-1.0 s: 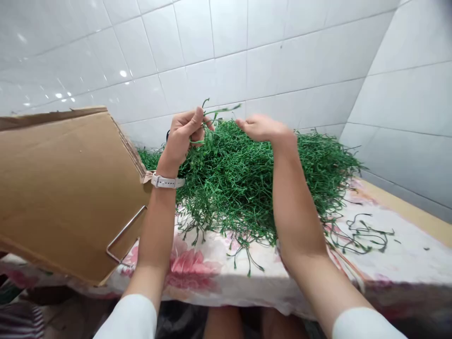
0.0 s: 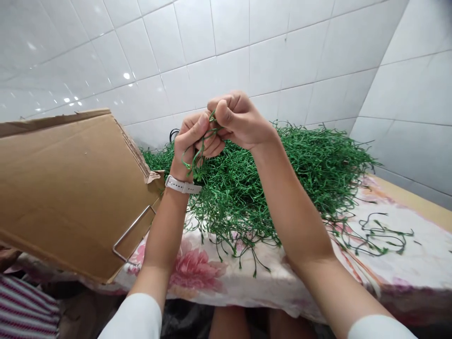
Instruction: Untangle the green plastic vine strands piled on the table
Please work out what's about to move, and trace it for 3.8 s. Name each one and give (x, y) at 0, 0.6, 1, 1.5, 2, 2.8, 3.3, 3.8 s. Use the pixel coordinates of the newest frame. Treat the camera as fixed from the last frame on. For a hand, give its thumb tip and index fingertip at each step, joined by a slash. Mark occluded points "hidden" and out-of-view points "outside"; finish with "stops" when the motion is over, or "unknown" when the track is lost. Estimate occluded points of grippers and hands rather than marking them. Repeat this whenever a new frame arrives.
green plastic vine sprig: (203, 141) (188, 131) (207, 129) (214, 124) (202, 130) (191, 128) (199, 120) (210, 152)
left hand: (205, 99)/(201, 140) (181, 98)/(192, 131) (210, 99)/(206, 128) (217, 104)/(216, 125) (191, 86)/(201, 132) (160, 78)/(191, 126) (167, 87)/(195, 113) (183, 101)/(198, 124)
right hand: (209, 96)/(216, 121) (251, 55)/(233, 109) (241, 80)/(238, 121) (220, 89)/(225, 122) (217, 76)/(230, 113) (227, 40)/(228, 112) (228, 49)/(226, 112) (233, 26)/(230, 100)

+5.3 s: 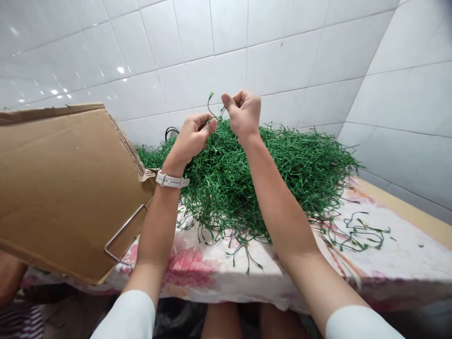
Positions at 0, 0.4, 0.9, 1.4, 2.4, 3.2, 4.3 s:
green plastic vine sprig: (215, 116) (216, 111) (211, 111) (208, 107) hidden hidden hidden
green plastic vine sprig: hidden hidden hidden hidden hidden (200, 120) (219, 109)
left hand: (220, 120)/(211, 130) (221, 111)/(217, 127) (217, 103)/(212, 121) (215, 97)/(210, 117) (230, 130)/(229, 131) (205, 105)/(213, 109) (218, 112)/(223, 105)
right hand: (218, 89)/(236, 108) (225, 87)/(232, 111) (216, 102)/(218, 112) (225, 90)/(219, 118) (248, 119)/(252, 115) (215, 99)/(228, 120) (232, 97)/(234, 103)

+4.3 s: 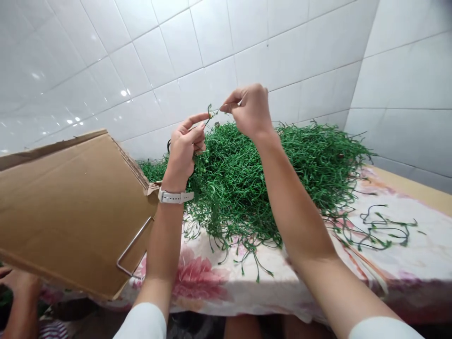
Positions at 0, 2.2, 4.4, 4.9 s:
green plastic vine sprig: (208, 121) (146, 140) (215, 160) hidden
left hand: (205, 125)/(209, 117) (152, 132)/(145, 130) (208, 165)/(211, 174) (213, 155)/(217, 135)
right hand: (219, 107)/(222, 112) (215, 153)/(228, 153) unknown

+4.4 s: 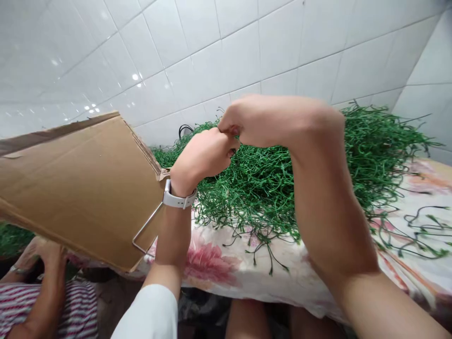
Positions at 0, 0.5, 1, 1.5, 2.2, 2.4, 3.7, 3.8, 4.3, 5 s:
green plastic vine sprig: hidden hidden (194, 104) (190, 95) (205, 95) (209, 103) (196, 115) (194, 118) (219, 118) (185, 111)
left hand: (224, 150)/(227, 160) (229, 140)/(235, 117) (204, 96)/(207, 76) (183, 88)/(189, 78) (209, 86)/(212, 97) (219, 104)/(207, 123) (206, 97)/(209, 110) (208, 101)/(207, 114) (221, 120)/(219, 133) (171, 84)/(191, 94)

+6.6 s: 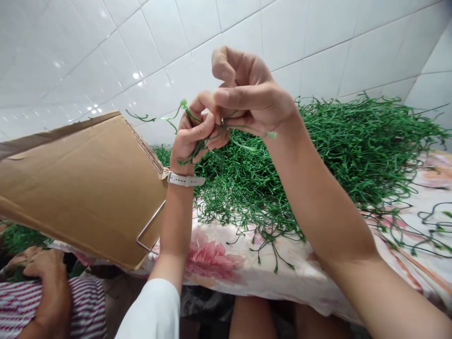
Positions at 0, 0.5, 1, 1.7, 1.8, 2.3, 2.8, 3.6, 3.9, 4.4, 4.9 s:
green plastic vine sprig: (192, 121) (194, 132) (181, 116) (182, 117) (179, 117) (182, 113) (189, 109) (175, 111) (184, 111) (211, 123) (182, 96)
left hand: (208, 100)/(214, 116) (175, 108)/(202, 88) (200, 92)/(205, 97) (198, 93)/(202, 103) (194, 96)/(195, 99) (195, 89)/(199, 91) (208, 101)/(207, 103) (197, 83)/(199, 91) (209, 93)/(203, 98) (214, 133)/(215, 119) (200, 105)/(189, 103)
right hand: (199, 86)/(228, 78) (211, 51)/(229, 62) unknown

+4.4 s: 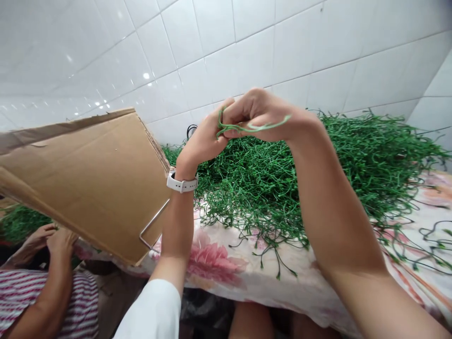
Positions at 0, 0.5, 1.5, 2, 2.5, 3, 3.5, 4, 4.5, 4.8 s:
green plastic vine sprig: (227, 126) (200, 99) (228, 96) (238, 95) (246, 108) (233, 101) (204, 95) (201, 87) (217, 86) (221, 94)
left hand: (227, 136)/(230, 123) (216, 109)/(207, 106) (223, 129)/(229, 113) (234, 128)/(238, 128) (240, 139)/(240, 141) unknown
right hand: (219, 139)/(249, 131) (226, 125)/(242, 128) (214, 119)/(234, 127) (242, 133)/(246, 133) (247, 144)/(245, 139) (218, 124)/(234, 127) (263, 76)/(262, 94) (244, 126)/(247, 116) (226, 86)/(235, 108) (236, 132)/(249, 133)

